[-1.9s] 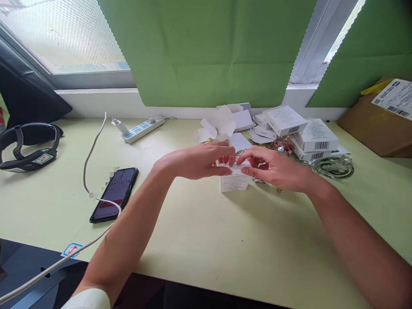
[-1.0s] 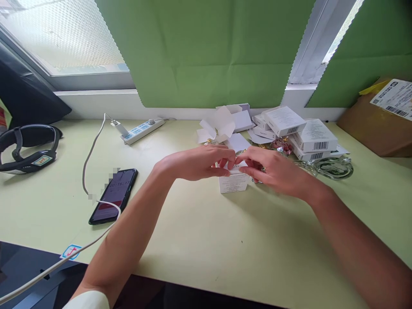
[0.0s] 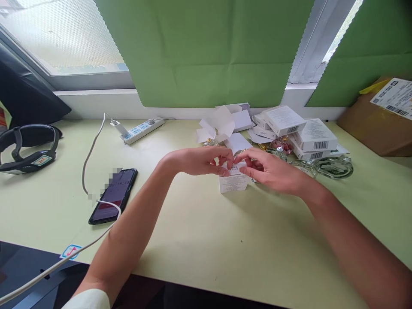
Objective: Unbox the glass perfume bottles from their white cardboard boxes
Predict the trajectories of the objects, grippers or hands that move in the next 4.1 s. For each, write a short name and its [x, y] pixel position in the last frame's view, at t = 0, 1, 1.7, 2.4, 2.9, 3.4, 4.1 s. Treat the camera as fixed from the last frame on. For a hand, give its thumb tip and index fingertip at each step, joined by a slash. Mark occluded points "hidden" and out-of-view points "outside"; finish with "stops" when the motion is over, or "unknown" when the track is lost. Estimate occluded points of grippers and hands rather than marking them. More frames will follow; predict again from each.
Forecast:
small white perfume box: [234, 179] [232, 179] [236, 177] [184, 123] [182, 138] stops
left hand: [230, 174]/[229, 173] [232, 173]/[227, 166] [233, 179]/[223, 174] [182, 118]/[172, 119] [181, 134]/[173, 135] [204, 135]/[200, 126] [209, 147]/[200, 149]
right hand: [240, 168]/[234, 165] [237, 167]/[235, 164] [324, 122]/[321, 118] [333, 121]/[330, 118] unknown

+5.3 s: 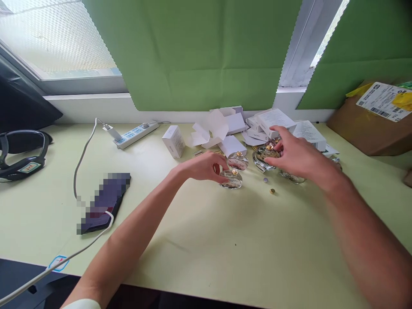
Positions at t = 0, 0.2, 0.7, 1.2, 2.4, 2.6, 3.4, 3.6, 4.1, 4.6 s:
oval glass perfume bottle with gold top: [266, 157] [257, 156] [254, 155] [252, 156] [252, 156] [252, 156] [252, 156] hidden hidden hidden
white box with red flower picture: [309, 134] [309, 134] [309, 134] [309, 134] [309, 134] [309, 134] [267, 145] [251, 149] [237, 152] [223, 151]
left hand: [229, 183]/[228, 175] [230, 185]/[229, 178] [229, 188]/[228, 179] [232, 190]/[229, 181] [227, 185]/[230, 174] [225, 182]/[228, 171] [227, 147]/[221, 112] [231, 149]/[227, 111] [229, 146]/[229, 137] [215, 138]/[217, 132]
right hand: [264, 159]/[268, 131] [255, 157]/[263, 131] [250, 158]/[260, 136] [261, 163]/[260, 145] [286, 157]/[291, 160] [308, 127]/[325, 121] unknown

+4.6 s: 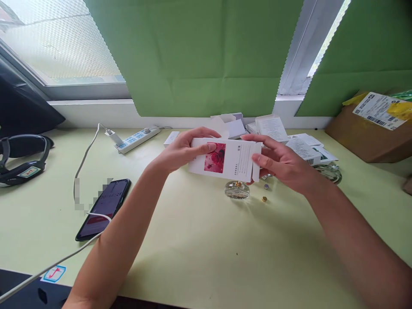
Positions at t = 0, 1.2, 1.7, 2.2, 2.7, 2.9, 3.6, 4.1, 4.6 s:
white box with red flower picture: [225, 160] [230, 160] [230, 159] [231, 159] [231, 162] [234, 166] [236, 162] [238, 162] [245, 172]
left hand: [217, 146]/[218, 139] [226, 141]/[225, 141] [227, 142]/[225, 141] [227, 140]/[226, 140] [226, 141]/[226, 146] [242, 186]/[245, 144] [247, 188]/[244, 144] [249, 190]/[251, 142] [251, 198]/[263, 151]
right hand: [255, 156]/[243, 139] [263, 158]/[248, 133] [262, 158]/[247, 136] [263, 156]/[248, 135] [263, 160]/[246, 139] [259, 162]/[244, 143] [261, 162]/[247, 136] [261, 167]/[248, 133] [273, 160]/[249, 136]

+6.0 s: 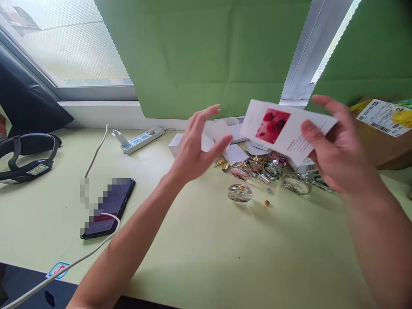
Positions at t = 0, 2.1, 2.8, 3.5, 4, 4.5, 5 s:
white box with red flower picture: [286, 130] [310, 242] [303, 231] stops
plain white folded cardboard liner: hidden [210, 130] [261, 169] [261, 159] [261, 159] [263, 158] [265, 159]
left hand: [229, 143]/[223, 113] [198, 124]/[193, 98] [238, 147]/[247, 131] [247, 146]/[253, 122] [262, 156]/[264, 117] [264, 157]/[267, 119] [265, 157]/[270, 120]
right hand: [300, 126]/[309, 101] [324, 277]/[334, 246] [287, 143]/[250, 152] [266, 149]/[247, 151] [266, 147]/[246, 148] [272, 143]/[245, 148] [271, 146]/[247, 150]

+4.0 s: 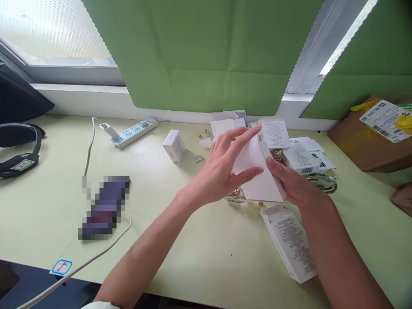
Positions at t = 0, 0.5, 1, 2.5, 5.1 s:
white box with red flower picture: [290, 242] [290, 242] [290, 242] [290, 242] [266, 195]
plain white folded cardboard liner: [259, 169] [262, 169] [263, 170] [274, 167] [288, 149]
left hand: [261, 172]/[267, 131] [263, 174]/[270, 133] [264, 174]/[273, 135] [283, 199]/[281, 137] [278, 187]/[282, 163]
right hand: [265, 158]/[244, 154] [272, 155]/[244, 155] [271, 159]/[246, 157] [278, 154]/[256, 141] unknown

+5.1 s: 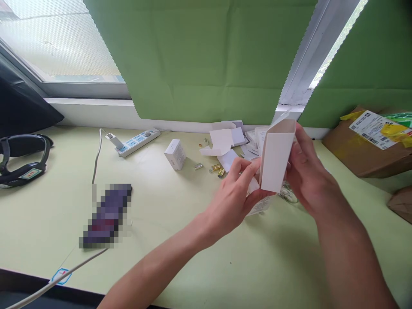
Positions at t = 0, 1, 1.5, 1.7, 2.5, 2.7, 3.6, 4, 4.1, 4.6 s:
white box with red flower picture: [257, 199] [262, 203] [261, 203] [261, 202] [262, 202] [261, 203] [271, 197] [271, 197] [271, 195] [266, 190]
plain white folded cardboard liner: [277, 157] [303, 151] [301, 152] [301, 153] [296, 153] [294, 153] [290, 146] [288, 143] [288, 140] [277, 137]
left hand: [270, 191]/[272, 169] [272, 193]/[272, 160] [272, 189]/[266, 156] [270, 187]/[266, 155] [270, 185]/[265, 156] [271, 186]/[262, 154] [271, 183]/[253, 150] [270, 182]/[250, 149] [269, 181]/[250, 149] [263, 176]/[244, 146]

